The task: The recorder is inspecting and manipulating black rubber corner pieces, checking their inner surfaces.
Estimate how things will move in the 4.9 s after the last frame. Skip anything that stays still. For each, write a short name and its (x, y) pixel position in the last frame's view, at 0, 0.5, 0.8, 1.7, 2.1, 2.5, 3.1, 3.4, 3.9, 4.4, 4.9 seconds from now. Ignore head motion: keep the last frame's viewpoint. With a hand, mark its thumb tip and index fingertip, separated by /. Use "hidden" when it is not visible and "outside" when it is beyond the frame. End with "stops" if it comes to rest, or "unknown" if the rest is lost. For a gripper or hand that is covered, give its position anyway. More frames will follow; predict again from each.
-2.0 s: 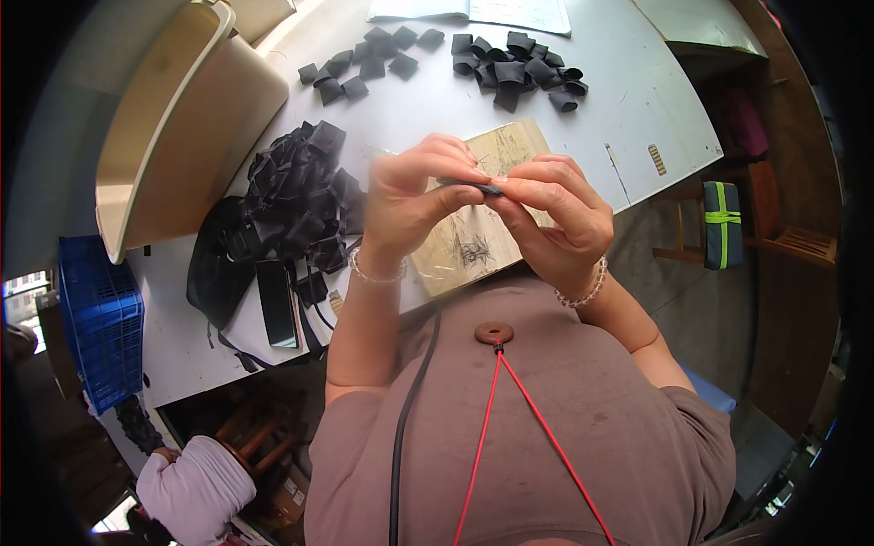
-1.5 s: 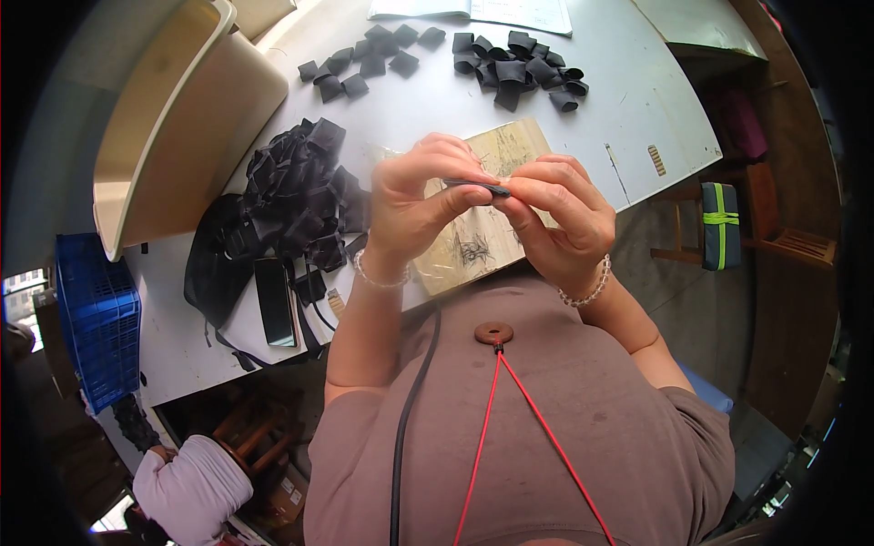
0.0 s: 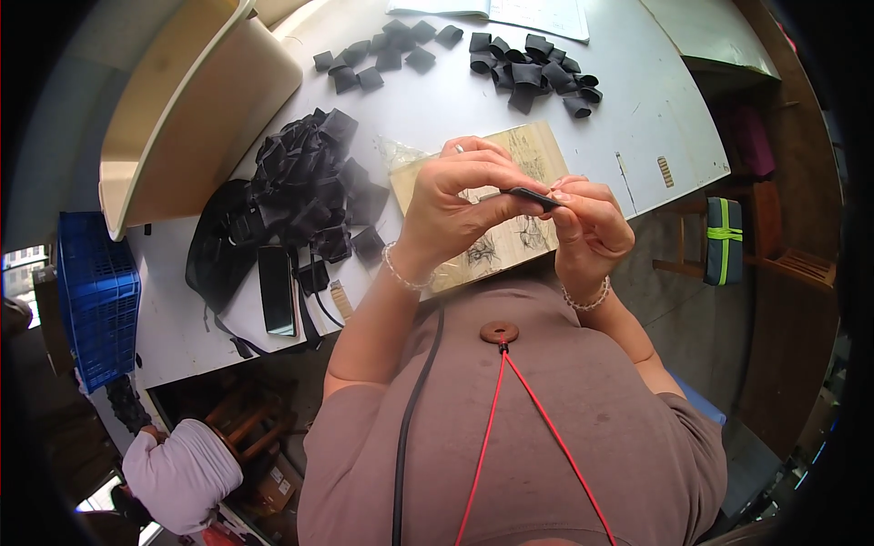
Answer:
black rubber corner piece: (533, 198) (517, 196) (523, 199) (493, 181) (491, 187) (493, 184) (496, 181) (497, 184) (501, 184) (509, 193) (489, 179)
left hand: (536, 216)/(536, 193) (493, 188)/(508, 176) (501, 176)/(506, 157) (477, 181)/(493, 167) (489, 196)/(495, 164) (471, 185)/(493, 171) (469, 174)/(492, 167) (472, 177)/(493, 172) (475, 175)/(494, 168) (503, 193)/(507, 177) (466, 172)/(489, 168)
right hand: (548, 212)/(559, 201) (538, 209)/(549, 200) (544, 207)/(556, 198) (505, 191)/(518, 175) (499, 193)/(511, 181) (493, 192)/(505, 186) (498, 199)/(498, 179) (505, 196)/(516, 178) (504, 197)/(514, 188) (513, 202)/(527, 190) (496, 185)/(504, 175)

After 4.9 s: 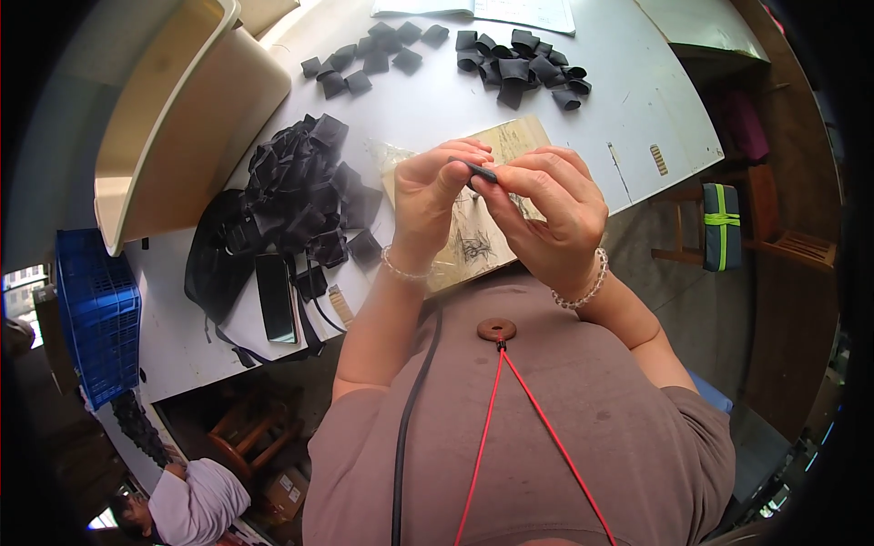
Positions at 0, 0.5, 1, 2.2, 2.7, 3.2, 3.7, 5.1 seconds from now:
black rubber corner piece: (481, 173) (504, 190) (527, 203) (474, 173) (508, 158) (525, 42) (504, 48) hidden
left hand: (458, 168)/(481, 163) (496, 192)/(502, 175) (535, 221)/(535, 196) (466, 178)/(481, 166) (488, 163)/(497, 147) (403, 206)/(398, 196) (316, 223)/(303, 217) (457, 236)/(455, 228)
right hand: (489, 180)/(496, 169) (510, 204)/(522, 189) (528, 218)/(539, 211) (493, 184)/(502, 175) (522, 170)/(534, 155) (545, 47)/(538, 56) (597, 125)/(591, 108) (480, 226)/(482, 220)

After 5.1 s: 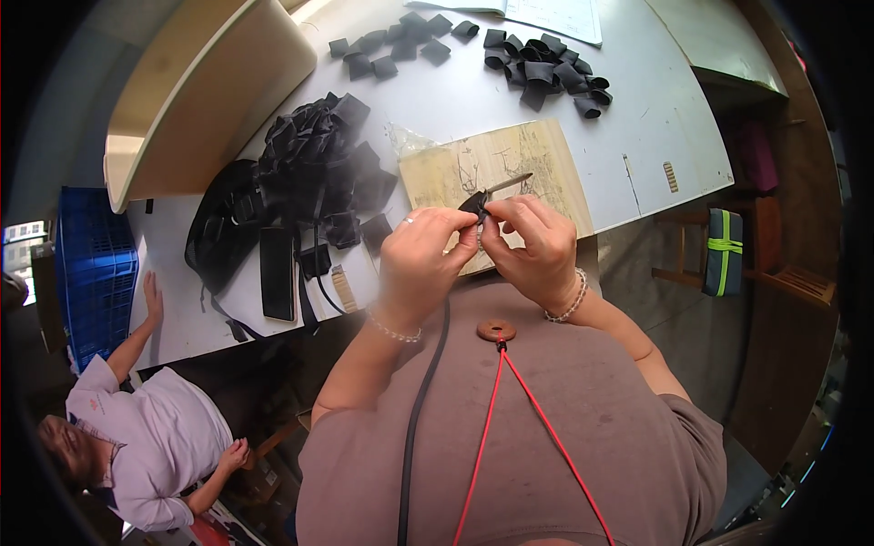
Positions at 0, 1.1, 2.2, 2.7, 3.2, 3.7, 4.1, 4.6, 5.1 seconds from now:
black rubber corner piece: (474, 206) (504, 224) (519, 174) (544, 185) (537, 189) (533, 197) (529, 196) (538, 194) (536, 197)
left hand: (468, 227)/(467, 219) (487, 231)/(502, 234) (479, 174)/(499, 174) (547, 194)/(551, 171) (519, 182)/(542, 177) (518, 179)/(530, 176) (514, 180)/(522, 165) (533, 195)/(539, 177) (530, 196)/(535, 182)
right hand: (491, 220)/(495, 214) (520, 207)/(513, 219) (551, 163)/(539, 175) (568, 176)/(551, 183) (561, 177)/(542, 194) (553, 183)/(536, 200) (555, 184)/(531, 198) (555, 183)/(524, 196) (552, 184)/(508, 188)

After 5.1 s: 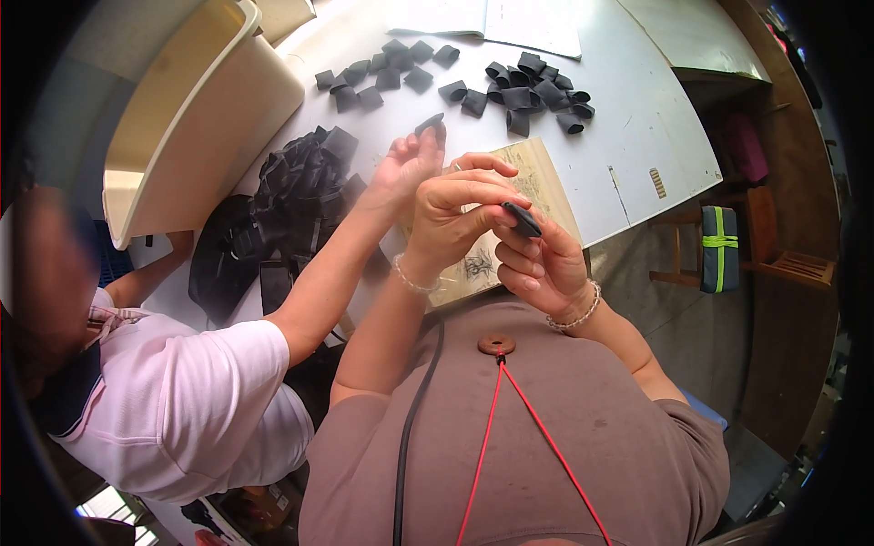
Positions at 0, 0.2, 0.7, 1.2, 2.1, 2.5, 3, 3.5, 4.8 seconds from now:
black rubber corner piece: (522, 220) (520, 220) (521, 227) (517, 226) (512, 221) (529, 240) stops
left hand: (515, 220)/(519, 206) (509, 219)/(516, 206) (519, 223)/(527, 203) (501, 220)/(522, 210) (490, 213)/(512, 202) (526, 238)/(529, 220) (537, 232)/(537, 205) (519, 216)/(538, 201) (531, 233)/(530, 219)
right hand: (537, 206)/(494, 213) (537, 206)/(494, 212) (543, 215)/(514, 229) (539, 213)/(508, 225) (536, 210)/(503, 221) (544, 223)/(523, 239) (554, 219)/(537, 243) (552, 219)/(521, 227) (542, 219)/(526, 232)

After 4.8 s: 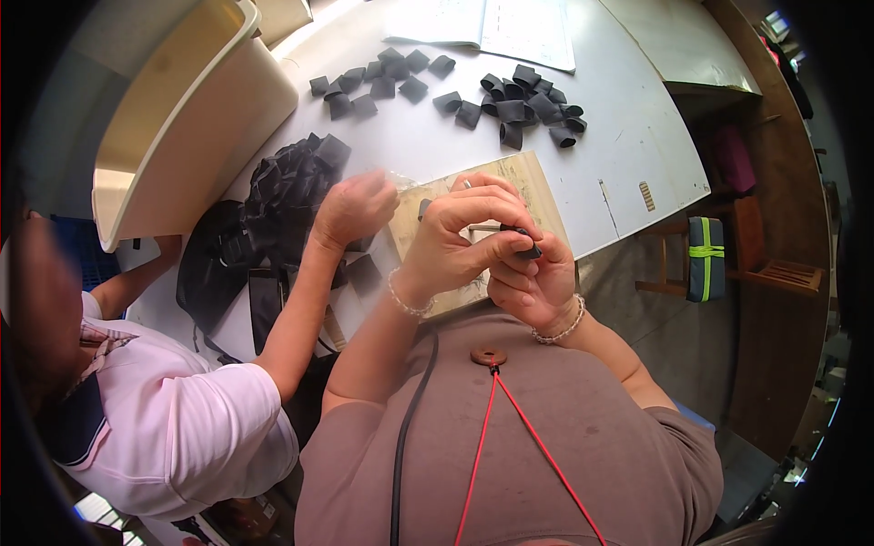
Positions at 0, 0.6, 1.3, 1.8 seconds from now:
black rubber corner piece: (524, 246) (516, 240) (503, 208) (505, 201)
left hand: (527, 245)/(526, 232) (512, 236)/(522, 226) (486, 174)/(507, 188) (488, 168)/(511, 179)
right hand: (537, 231)/(521, 245) (532, 232)/(521, 249) (524, 218)/(500, 229) (529, 214)/(510, 209)

